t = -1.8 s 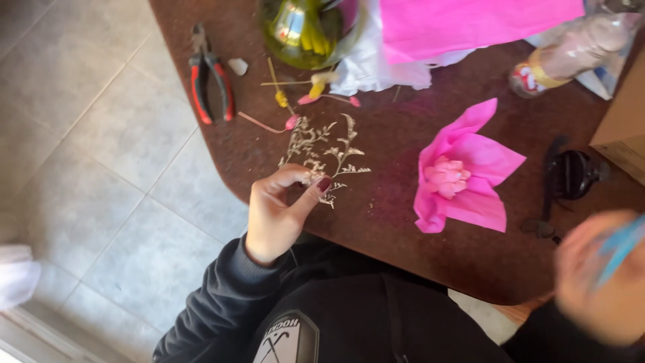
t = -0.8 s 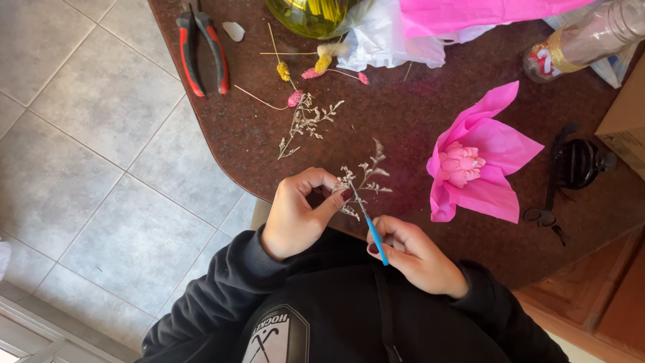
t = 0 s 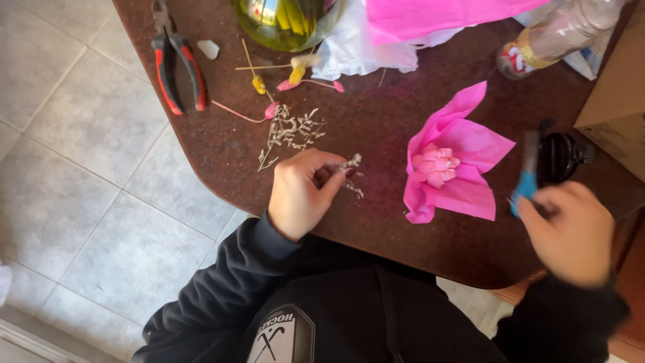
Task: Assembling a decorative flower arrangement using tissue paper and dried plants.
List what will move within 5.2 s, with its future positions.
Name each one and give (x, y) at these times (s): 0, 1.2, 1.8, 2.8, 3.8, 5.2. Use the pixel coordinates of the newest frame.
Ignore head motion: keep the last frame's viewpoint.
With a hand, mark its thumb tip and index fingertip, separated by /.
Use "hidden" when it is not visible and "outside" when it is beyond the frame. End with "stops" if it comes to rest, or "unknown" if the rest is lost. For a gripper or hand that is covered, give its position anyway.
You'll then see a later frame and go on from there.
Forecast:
blue-handled scissors: (526, 179) (515, 168) stops
pink flower in pink tissue wrap: (436, 165) (436, 165) (438, 166) (450, 153) (433, 158) (433, 158)
branched dried beige sprig: (351, 171) (493, 116) (450, 141) stops
small dried beige sprig: (305, 128) hidden hidden hidden (303, 128) (475, 94)
left hand: (345, 174)/(344, 165) (412, 136)/(418, 102) (426, 186)/(433, 149) (488, 168)/(494, 105) (312, 160)/(297, 162) (425, 119)/(419, 95)
right hand: (518, 203)/(532, 206) (506, 122)/(510, 115) (469, 144)/(467, 136) (518, 119)/(518, 114) (560, 109)/(572, 94) (481, 100)/(475, 72)

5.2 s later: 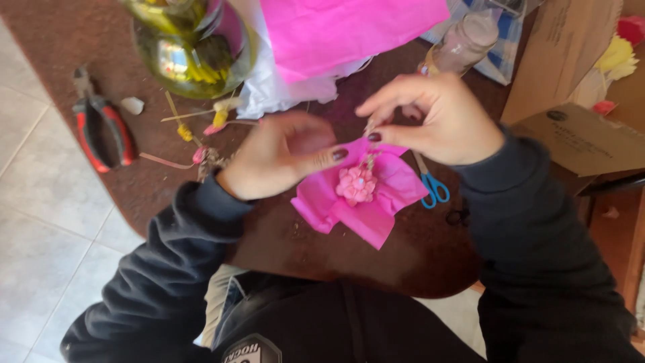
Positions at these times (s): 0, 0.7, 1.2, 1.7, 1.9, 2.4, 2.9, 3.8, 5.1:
pink flower in pink tissue wrap: (357, 185) (361, 194) (361, 196) (360, 196) (360, 196) (359, 198) (359, 198) (365, 182) (365, 182)
long dried beige sprig: (210, 164) (210, 164) (210, 164) (210, 164) (210, 164) (210, 164) (210, 164) (210, 164) (310, 128)
small dried beige sprig: (371, 131) (351, 161) (351, 166) (349, 170) (348, 167) (348, 168) (352, 175) hidden hidden
left hand: (334, 156)/(331, 132) (337, 165)/(354, 171) (336, 163)/(350, 175) (336, 163)/(348, 178) (336, 163)/(344, 179) (335, 163)/(338, 181) (334, 161)/(349, 177) (101, 178)/(102, 172) (283, 183)/(283, 183)
right hand: (378, 135)/(364, 112) (355, 154)/(348, 145) (356, 156)/(348, 147) (356, 166)/(350, 159) (360, 167)/(350, 155) (355, 168)/(352, 161) (370, 175)/(355, 167) (479, 150)/(479, 145) (343, 157)/(333, 142)

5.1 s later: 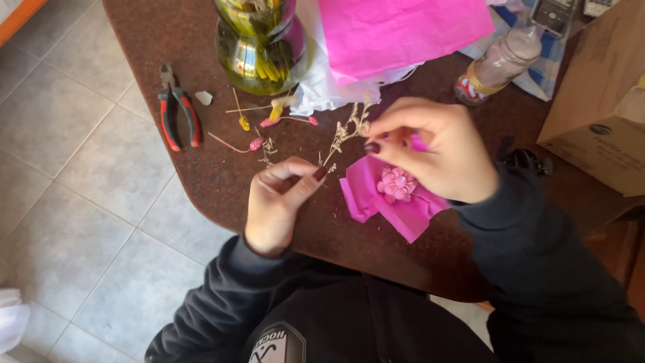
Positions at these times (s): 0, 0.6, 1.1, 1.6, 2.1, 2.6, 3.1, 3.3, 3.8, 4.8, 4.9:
blue-handled scissors: (450, 179) (450, 179) (468, 185) (523, 172) (368, 200) (366, 200) (360, 205) (389, 204) (466, 184) (460, 184) (460, 184)
long dried beige sprig: (345, 133) (338, 130) (232, 114) (303, 161) (334, 172) (339, 182) (324, 185) (314, 183) (331, 177) (464, 153) (467, 164)
left hand: (320, 178)/(320, 178) (317, 177)/(318, 172) (237, 178)/(241, 178) (269, 207)/(273, 204) (290, 221)/(287, 224) (299, 224)/(293, 228) (292, 221)/(285, 227) (285, 218)/(282, 223) (305, 213)/(308, 215) (338, 200)/(317, 170) (333, 210)/(329, 178)
right hand: (378, 152)/(370, 137) (472, 131)/(473, 109) (470, 210)/(480, 205) (494, 198)/(503, 201) (378, 218)/(394, 204) (384, 213)/(395, 199) (372, 221)/(388, 212) (398, 214)/(409, 202) (483, 191)/(487, 186) (478, 154)/(470, 146) (476, 169)/(467, 161)

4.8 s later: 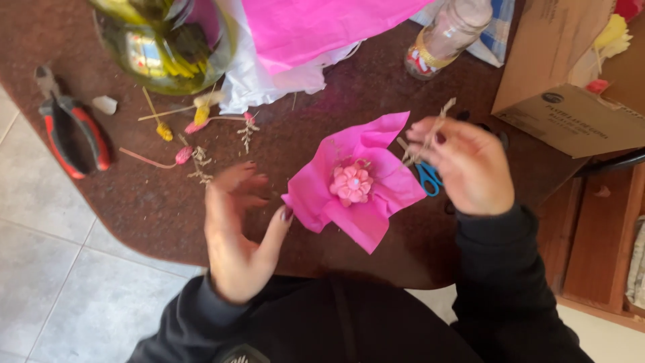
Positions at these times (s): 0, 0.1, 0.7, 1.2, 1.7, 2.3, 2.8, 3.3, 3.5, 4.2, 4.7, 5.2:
pink flower in pink tissue wrap: (352, 184) (350, 183) (347, 180) (351, 185) (343, 186) (342, 185) (340, 184) (336, 183) (330, 179) (330, 179) (330, 179) (339, 177)
long dried beige sprig: (425, 139) (428, 148) (406, 206) (433, 165) (321, 134) (329, 147) stops
short dried beige sprig tip: (247, 133) (247, 133) (247, 133) (247, 133) (247, 133) (247, 133) (247, 133) (247, 133) (247, 133) (298, 131) (335, 129) (327, 163)
left hand: (288, 209)/(261, 176) (284, 221)/(279, 179) (293, 180)/(311, 163) (315, 169)/(330, 168) (304, 164)/(324, 173) (302, 162)/(325, 169) (303, 164)/(324, 172) (255, 155)/(261, 141) (204, 139)/(197, 130) (280, 148)/(267, 148) (296, 176)/(276, 182) (310, 189)/(312, 187)
right hand: (439, 141)/(431, 132) (438, 155)/(428, 147) (415, 206)/(400, 203) (456, 173)/(456, 161) (343, 152)/(338, 143) (344, 167)/(342, 159) (345, 166)/(340, 157) (364, 145)/(350, 133) (373, 138)/(354, 117) (327, 157)/(309, 140) (337, 123)/(325, 114) (325, 152)/(315, 146)

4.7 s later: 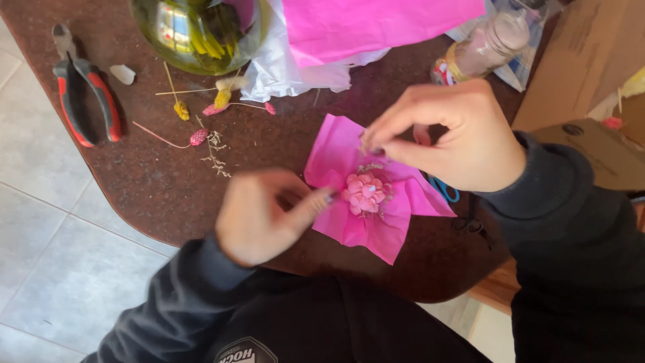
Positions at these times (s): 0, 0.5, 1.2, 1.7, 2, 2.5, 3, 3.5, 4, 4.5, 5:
pink flower in pink tissue wrap: (365, 193) (365, 193) (361, 195) (356, 195) (355, 195) (355, 196) (350, 189) (350, 189) (350, 189) (357, 189) (351, 189)
short dried beige sprig tip: (367, 144) (346, 174) (343, 183) (340, 183) (338, 186) hidden hidden hidden hidden hidden hidden
thin dried beige twig: (215, 152) (215, 152) (215, 152) (215, 152) (215, 152) (215, 152) (215, 152) (237, 140) (258, 124) (339, 189) (336, 196)
left hand: (329, 190)/(304, 192) (330, 200)/(332, 198) (330, 201)/(332, 197) (330, 200)/(331, 198) (330, 200)/(332, 196) (331, 201)/(332, 196) (254, 172)/(238, 170) (221, 161)/(214, 162) (231, 152)/(214, 133) (326, 209)/(336, 205) (327, 209)/(336, 202)
right hand: (384, 143)/(375, 134) (359, 168)/(351, 161) (347, 181)/(342, 179) (351, 182)/(349, 182) (347, 187)/(352, 182) (347, 184)/(354, 180) (422, 158)/(412, 134) (365, 170)/(360, 157) (277, 120)/(260, 107) (351, 191)/(341, 185) (343, 195)/(336, 190)

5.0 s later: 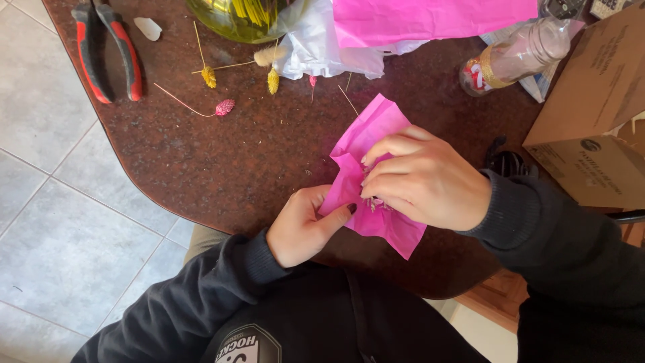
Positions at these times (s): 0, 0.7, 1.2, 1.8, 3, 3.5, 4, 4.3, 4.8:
pink flower in pink tissue wrap: (381, 194) (382, 196) (382, 195) (390, 194) (402, 186) stops
thin dried beige twig: (373, 200) (367, 205) (377, 203) (354, 190) hidden hidden hidden hidden hidden
left hand: (352, 211)/(360, 205) (353, 212)/(358, 208) (351, 212)/(357, 207) (354, 218)/(362, 208) (306, 202)/(309, 188) unknown
right hand: (378, 200)/(371, 194) (375, 203)/(368, 197) (377, 202)/(373, 192) (384, 183)/(377, 179) (573, 197)/(589, 179) (484, 212)/(493, 201) (480, 207)/(488, 198) (485, 206)/(492, 200) (478, 207)/(488, 200)

